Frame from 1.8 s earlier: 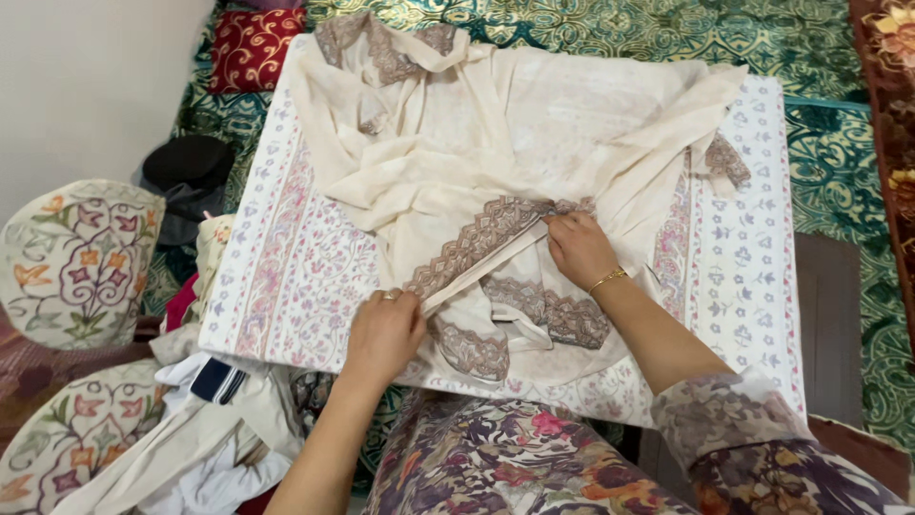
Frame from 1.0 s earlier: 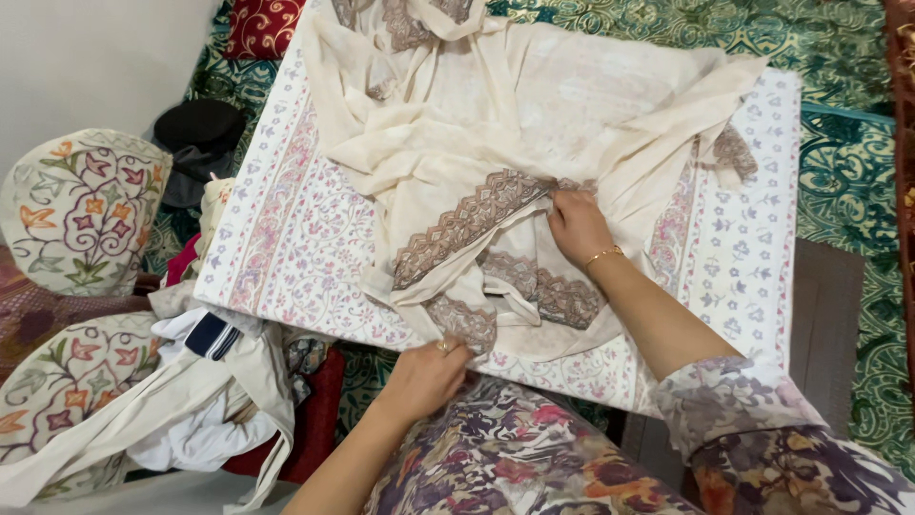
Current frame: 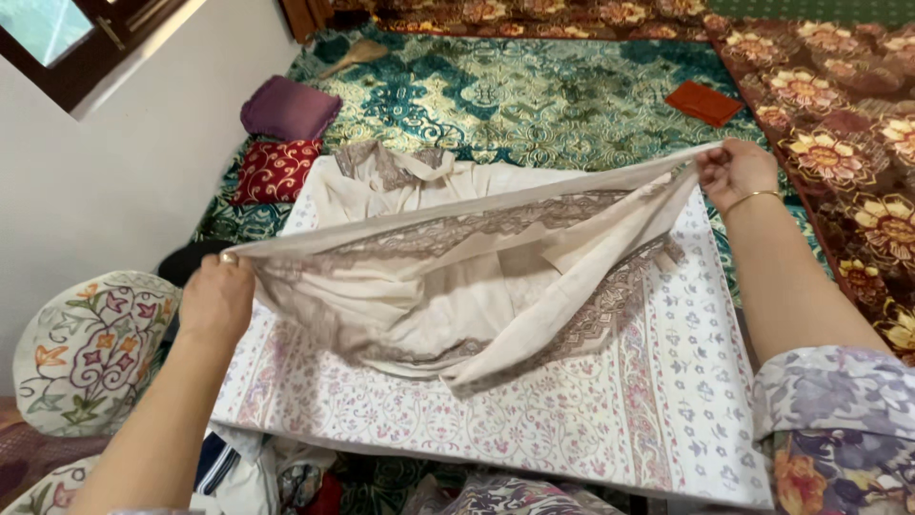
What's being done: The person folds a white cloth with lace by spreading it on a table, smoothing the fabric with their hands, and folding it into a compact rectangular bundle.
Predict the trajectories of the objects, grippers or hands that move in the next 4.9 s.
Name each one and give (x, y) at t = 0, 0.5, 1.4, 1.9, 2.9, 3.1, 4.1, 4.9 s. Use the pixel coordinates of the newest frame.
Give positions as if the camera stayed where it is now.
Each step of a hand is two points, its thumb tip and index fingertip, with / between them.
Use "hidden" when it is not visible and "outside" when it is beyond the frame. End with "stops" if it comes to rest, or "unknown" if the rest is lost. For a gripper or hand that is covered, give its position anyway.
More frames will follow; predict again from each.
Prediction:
cream cloth with brown lace trim: (472, 265) (472, 247) (468, 239) (487, 250) stops
left hand: (237, 280)/(245, 272) (195, 268)/(193, 248) (368, 328)/(375, 318) (468, 308)/(475, 296) (445, 360)/(439, 360) (445, 340)/(438, 338) (422, 350)/(425, 337) (396, 324)/(404, 302)
right hand: (721, 143)/(725, 147) (793, 162)/(791, 160) (722, 197)/(716, 203) (825, 171)/(821, 177) (841, 172)/(841, 177) (834, 187)/(836, 189) (823, 217)/(825, 221) (824, 229)/(828, 235)

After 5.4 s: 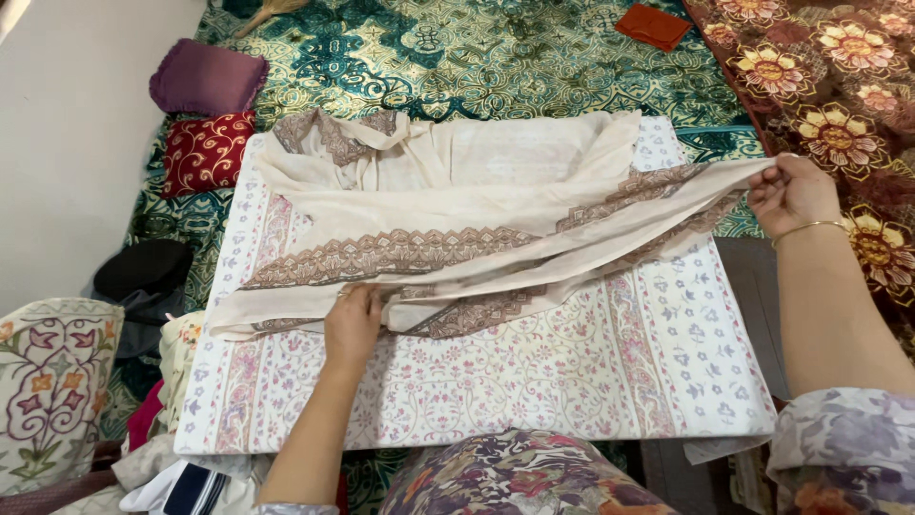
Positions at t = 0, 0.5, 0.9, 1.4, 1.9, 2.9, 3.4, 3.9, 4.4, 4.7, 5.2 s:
cream cloth with brown lace trim: (457, 226) (457, 224) (466, 198) (461, 5) outside (470, 184) (479, 222) (480, 223) (459, 209) (440, 221) (438, 227)
left hand: (377, 298)/(376, 288) (375, 310)/(372, 303) (268, 183)/(265, 184) outside outside outside (449, 45)/(461, 40) (484, 143)/(478, 129) (278, 203)/(267, 204) (212, 226)/(205, 245) (116, 195)/(126, 203)
right hand: (777, 163)/(783, 167) (781, 167)/(784, 172) (781, 115)/(782, 121) outside unknown

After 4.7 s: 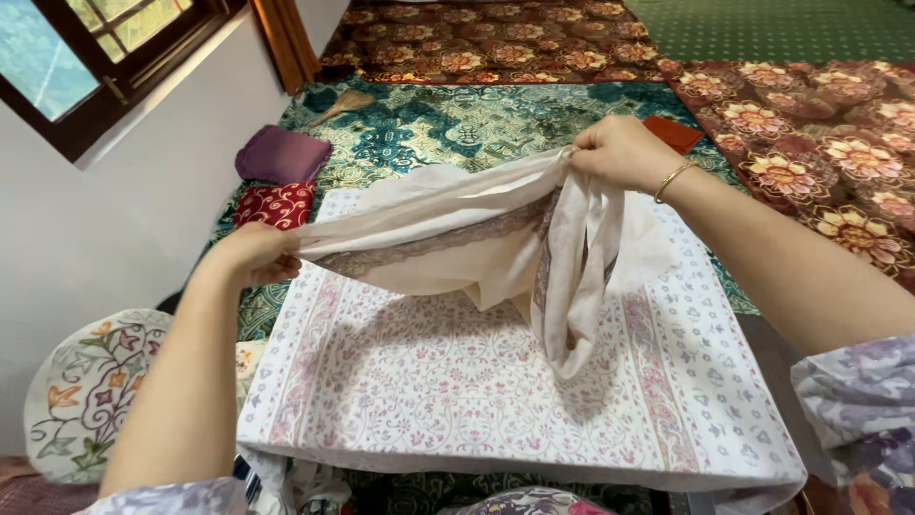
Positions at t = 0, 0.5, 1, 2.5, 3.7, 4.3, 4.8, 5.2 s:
cream cloth with brown lace trim: (493, 246) (493, 246) (484, 292) (491, 119) (480, 284) (490, 279) (425, 314) (392, 329)
left hand: (307, 236)/(295, 255) (253, 198)/(258, 205) (295, 190)/(286, 192) (222, 261)/(214, 262) (610, 280)/(600, 255) (527, 270)/(531, 283) (172, 393)/(196, 392) unknown
right hand: (574, 161)/(573, 169) (569, 178)/(572, 198) (523, 387)/(500, 385) (782, 209)/(787, 193) (616, 245)/(607, 237) (606, 317)/(596, 302) (578, 284)/(576, 279) (580, 293)/(594, 273)

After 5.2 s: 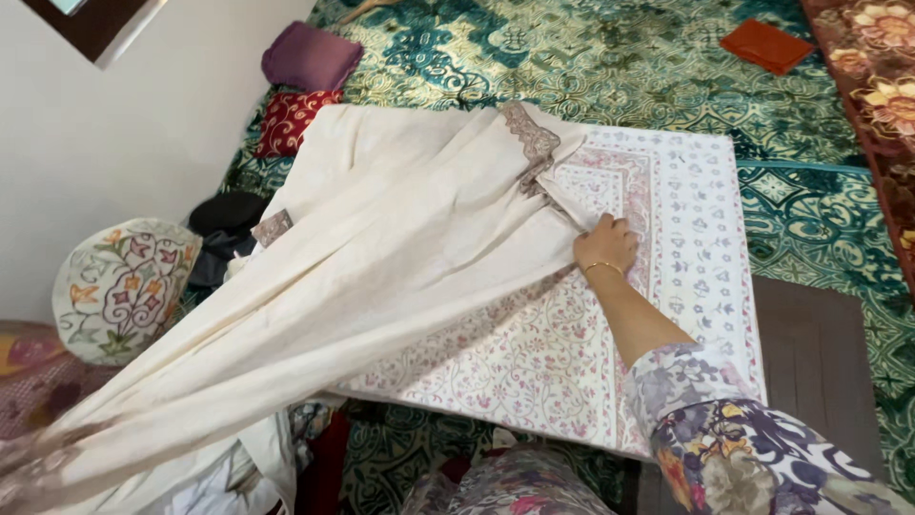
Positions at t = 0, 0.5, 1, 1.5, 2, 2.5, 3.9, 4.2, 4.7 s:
cream cloth with brown lace trim: (372, 257) (439, 270) (472, 290) (451, 266) (449, 252) (445, 209) (436, 243) (443, 247) (459, 241)
right hand: (584, 238)/(606, 215) (712, 291)/(717, 270) (816, 345)/(832, 331) (461, 221)/(457, 223) (451, 152)/(450, 150) (278, 156)/(260, 149) (463, 131)/(464, 127) (638, 179)/(630, 174) (750, 347)/(753, 344)

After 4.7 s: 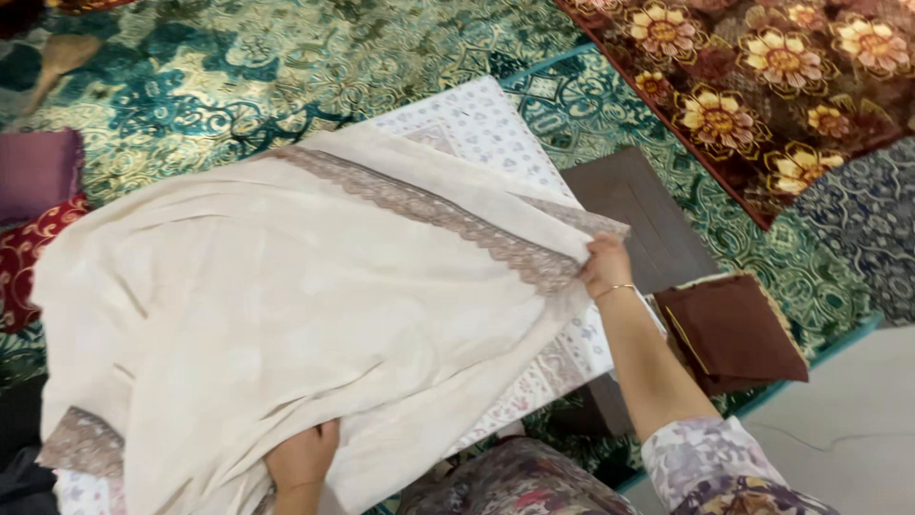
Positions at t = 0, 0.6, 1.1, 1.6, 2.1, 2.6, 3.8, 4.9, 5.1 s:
cream cloth with brown lace trim: (307, 308) (334, 286) (350, 280) (342, 269) (377, 266) (360, 274) (289, 355) (237, 396) (228, 366)
left hand: (326, 412)/(309, 400) (317, 387)/(321, 401) (429, 417)/(408, 431) unknown
right hand: (595, 241)/(595, 237) (599, 222)/(606, 210) (618, 211)/(621, 200) (588, 270)/(581, 259) (634, 223)/(641, 227) (602, 254)/(606, 260) (630, 122)/(624, 102) (500, 110)/(489, 97) (529, 109)/(546, 95)

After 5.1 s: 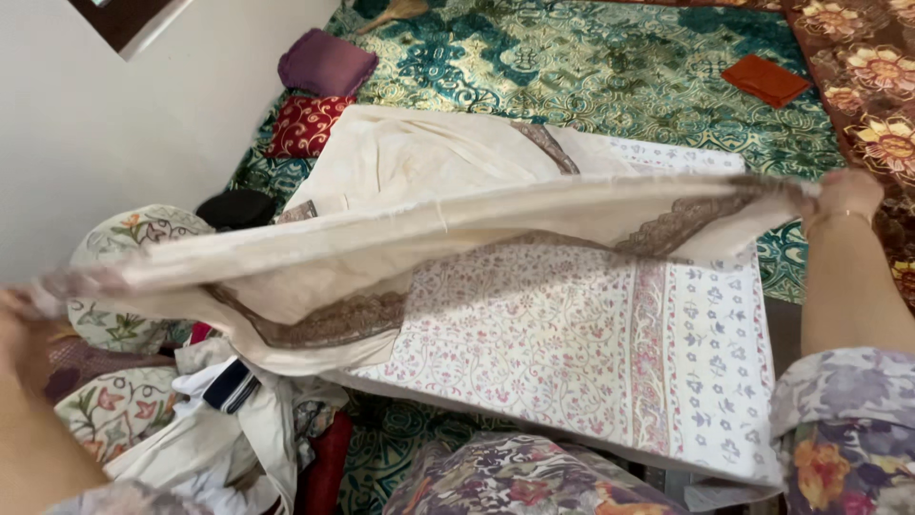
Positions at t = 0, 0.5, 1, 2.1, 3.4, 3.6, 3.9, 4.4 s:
cream cloth with brown lace trim: (429, 229) (453, 247) (456, 249) (546, 143) (553, 184) (630, 1) outside (557, 227)
left hand: (18, 303)/(36, 292) (282, 167)/(290, 164) (471, 203)/(480, 199) (411, 205)/(413, 203) (476, 172)/(481, 176) outside (445, 26)/(464, 17) (420, 263)/(432, 264)
right hand: (770, 193)/(795, 189) (618, 152)/(600, 142) (477, 208)/(454, 195) (842, 6)/outside (689, 136)/(694, 163) outside (833, 122)/(817, 68) (692, 346)/(659, 329)

